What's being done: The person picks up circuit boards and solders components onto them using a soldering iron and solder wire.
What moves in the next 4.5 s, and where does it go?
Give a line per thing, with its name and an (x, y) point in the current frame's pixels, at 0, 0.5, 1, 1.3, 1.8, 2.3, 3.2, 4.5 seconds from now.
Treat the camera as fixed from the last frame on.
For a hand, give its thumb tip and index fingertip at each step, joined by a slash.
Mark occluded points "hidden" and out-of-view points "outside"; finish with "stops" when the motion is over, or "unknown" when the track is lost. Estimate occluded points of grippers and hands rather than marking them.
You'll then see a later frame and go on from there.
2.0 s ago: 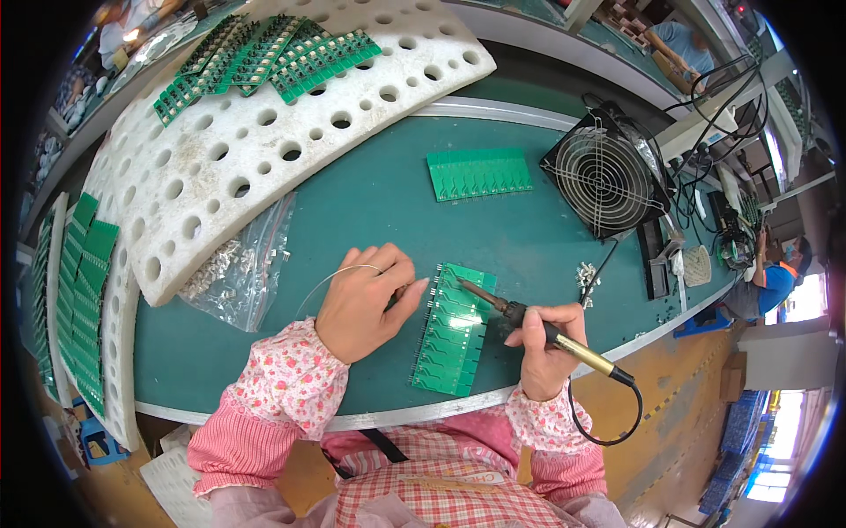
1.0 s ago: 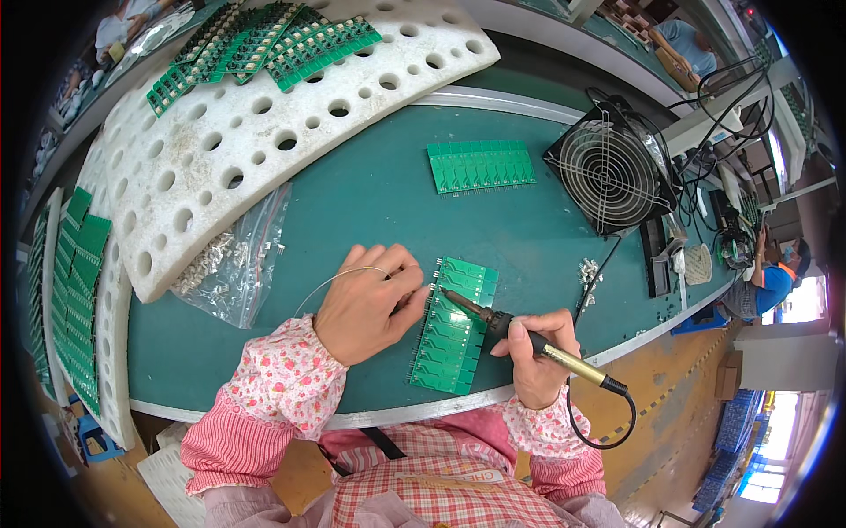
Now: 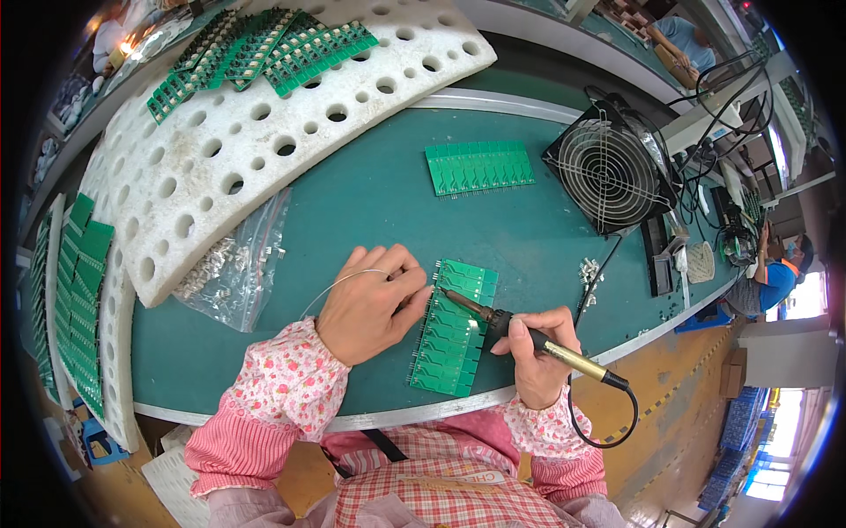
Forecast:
soldering iron with gold and black handle: (530, 335) (589, 353) (673, 411) (493, 385) (555, 345) (534, 342) (532, 348) (532, 361)
thin silver solder wire: (354, 272) (343, 260) (345, 283) (378, 392) (311, 282) (322, 269) (328, 275) (329, 279)
left hand: (422, 293)/(412, 294) (416, 283)/(401, 286) (408, 308)/(402, 309) (449, 404)/(445, 402) (384, 303)/(369, 311) (392, 306)/(373, 314) (399, 310)/(380, 318) (399, 319)/(382, 325)
right hand: (509, 323)/(521, 321) (565, 337)/(581, 330) (655, 385)/(664, 375) (470, 403)/(468, 392) (538, 334)/(546, 319) (523, 332)/(527, 326) (513, 337)/(521, 335) (525, 350)/(531, 346)

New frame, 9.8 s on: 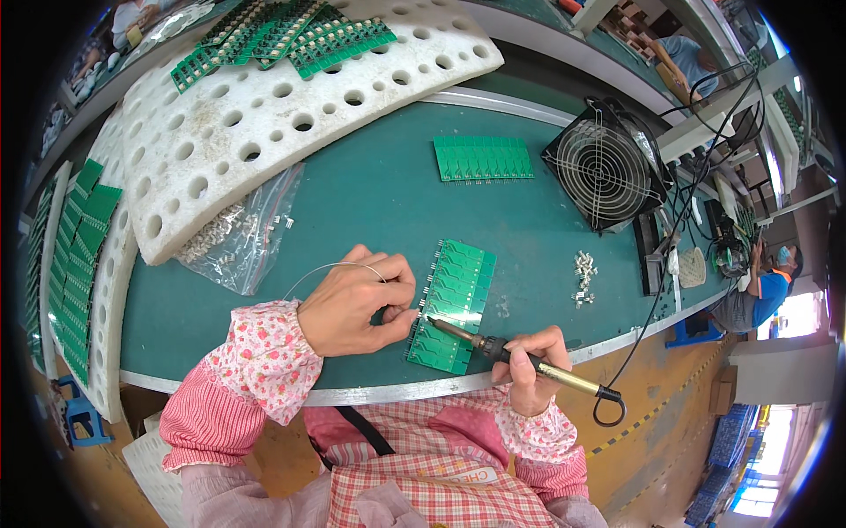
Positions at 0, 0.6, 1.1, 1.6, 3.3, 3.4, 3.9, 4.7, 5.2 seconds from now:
soldering iron with gold and black handle: (521, 359) (517, 358) (519, 358) (514, 358) (461, 357) (460, 353) (473, 363) (526, 361) (514, 358)
thin silver solder wire: (341, 264) (342, 266) (341, 265) (339, 266) (368, 324) (362, 322) (296, 335) (302, 313) (304, 312)
left hand: (405, 316)/(389, 315) (406, 318)/(393, 315) (406, 319)/(390, 315) (407, 319)/(394, 315) (416, 350)/(414, 346) (410, 350)/(408, 347) (354, 341)/(351, 339) (385, 323)/(371, 333) (384, 329)/(372, 338)
right hand: (511, 348)/(518, 347) (505, 349)/(514, 350) (510, 348)/(516, 347) (503, 350)/(511, 349) (445, 353)/(457, 347) (442, 355)/(453, 348) (436, 389)/(459, 351) (525, 352)/(522, 342) (505, 350)/(506, 346)

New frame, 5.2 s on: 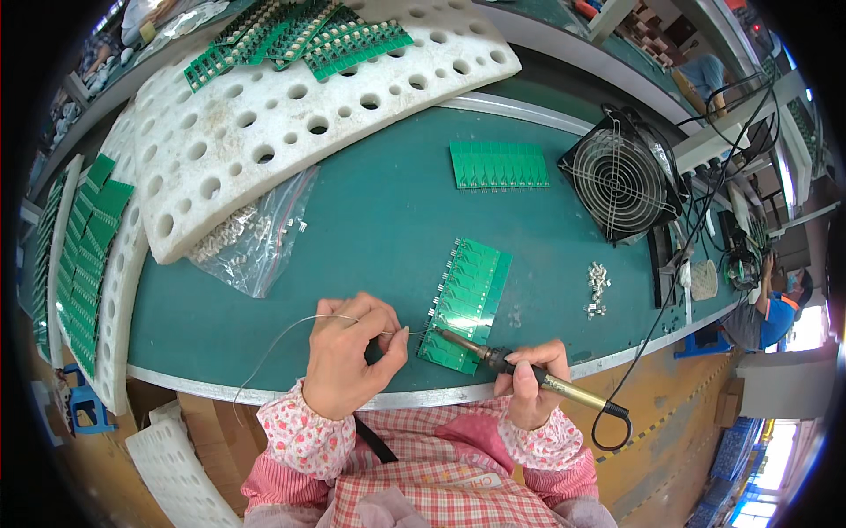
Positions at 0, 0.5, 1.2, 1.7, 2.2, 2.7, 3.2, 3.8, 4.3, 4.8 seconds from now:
soldering iron with gold and black handle: (524, 370) (520, 374) (518, 379) (523, 376) (519, 377) (516, 378) (523, 381) (517, 386) stops
right hand: (515, 361)/(517, 357) (507, 366)/(512, 364) (503, 373)/(508, 370) (509, 368)/(513, 365) (503, 368)/(509, 365) (499, 371)/(506, 367) (521, 374)/(520, 370) (503, 376)/(506, 374) stops

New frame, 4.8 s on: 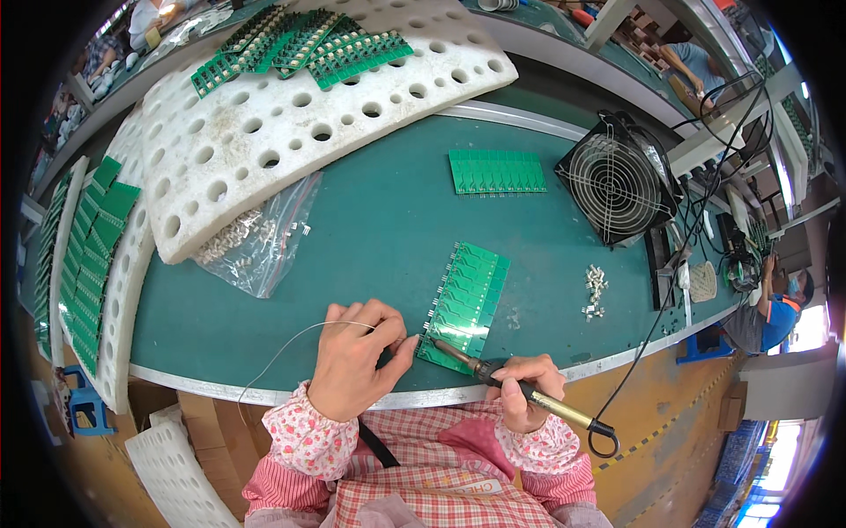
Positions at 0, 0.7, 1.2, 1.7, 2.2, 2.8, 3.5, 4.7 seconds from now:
soldering iron with gold and black handle: (514, 383) (521, 385) (519, 392) (512, 396) (512, 396) (513, 395) (524, 388) (488, 269)
thin silver solder wire: (322, 323) (320, 322) (318, 326) (320, 327) (320, 326) (324, 325) (321, 321) (372, 228)
left hand: (404, 342)/(396, 347) (403, 340)/(391, 345) (400, 349)/(388, 357) (402, 351)/(389, 358) (402, 349)/(391, 356) (408, 349)/(397, 354) (403, 338)/(392, 341) (374, 237)/(360, 254)
right hand: (498, 378)/(502, 373) (508, 378)/(511, 374) (512, 384)/(511, 383) (499, 388)/(502, 386) (501, 392)/(503, 388) (500, 389)/(501, 385) (513, 385)/(512, 383) (471, 275)/(490, 245)

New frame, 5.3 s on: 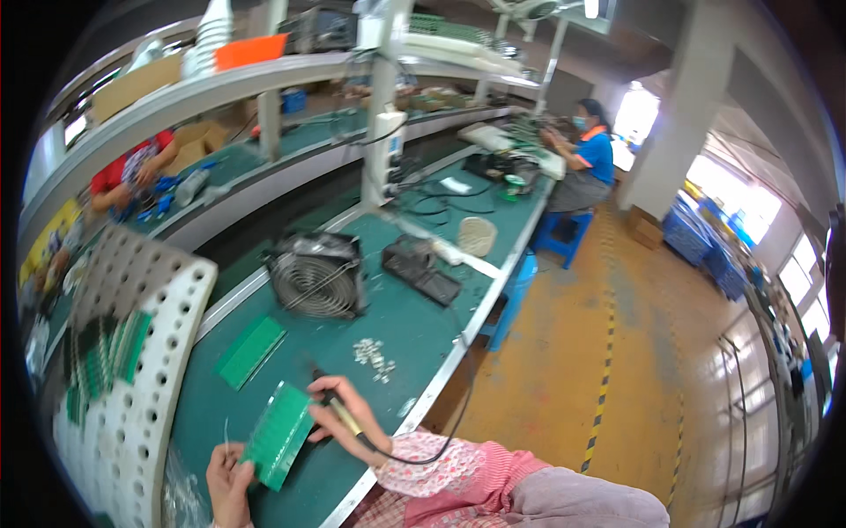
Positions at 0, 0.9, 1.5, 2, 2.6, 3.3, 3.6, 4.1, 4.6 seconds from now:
soldering iron with gold and black handle: (336, 405) (365, 399) (363, 402) (364, 403) (367, 400) (366, 399) (366, 400) (367, 399) hidden
thin silver solder wire: (226, 446) (244, 442) (241, 441) (242, 442) (246, 445) (247, 445) (247, 446) (249, 447) (253, 451)
green circuit board panel: (279, 436) (293, 430) (290, 429) (292, 431) (295, 432) (296, 433) stops
left hand: (247, 458)/(246, 451) (265, 455)/(262, 440) (263, 457)/(259, 438) (266, 462)/(255, 442) (262, 459)/(258, 446) (259, 455)/(261, 450) (260, 455)/(261, 450) (266, 459)/(262, 449) (270, 466)/(267, 456)
right hand: (310, 408)/(310, 385) (342, 411)/(347, 385) (339, 415)/(344, 389) (338, 419)/(344, 392) (343, 415)/(349, 391) stops

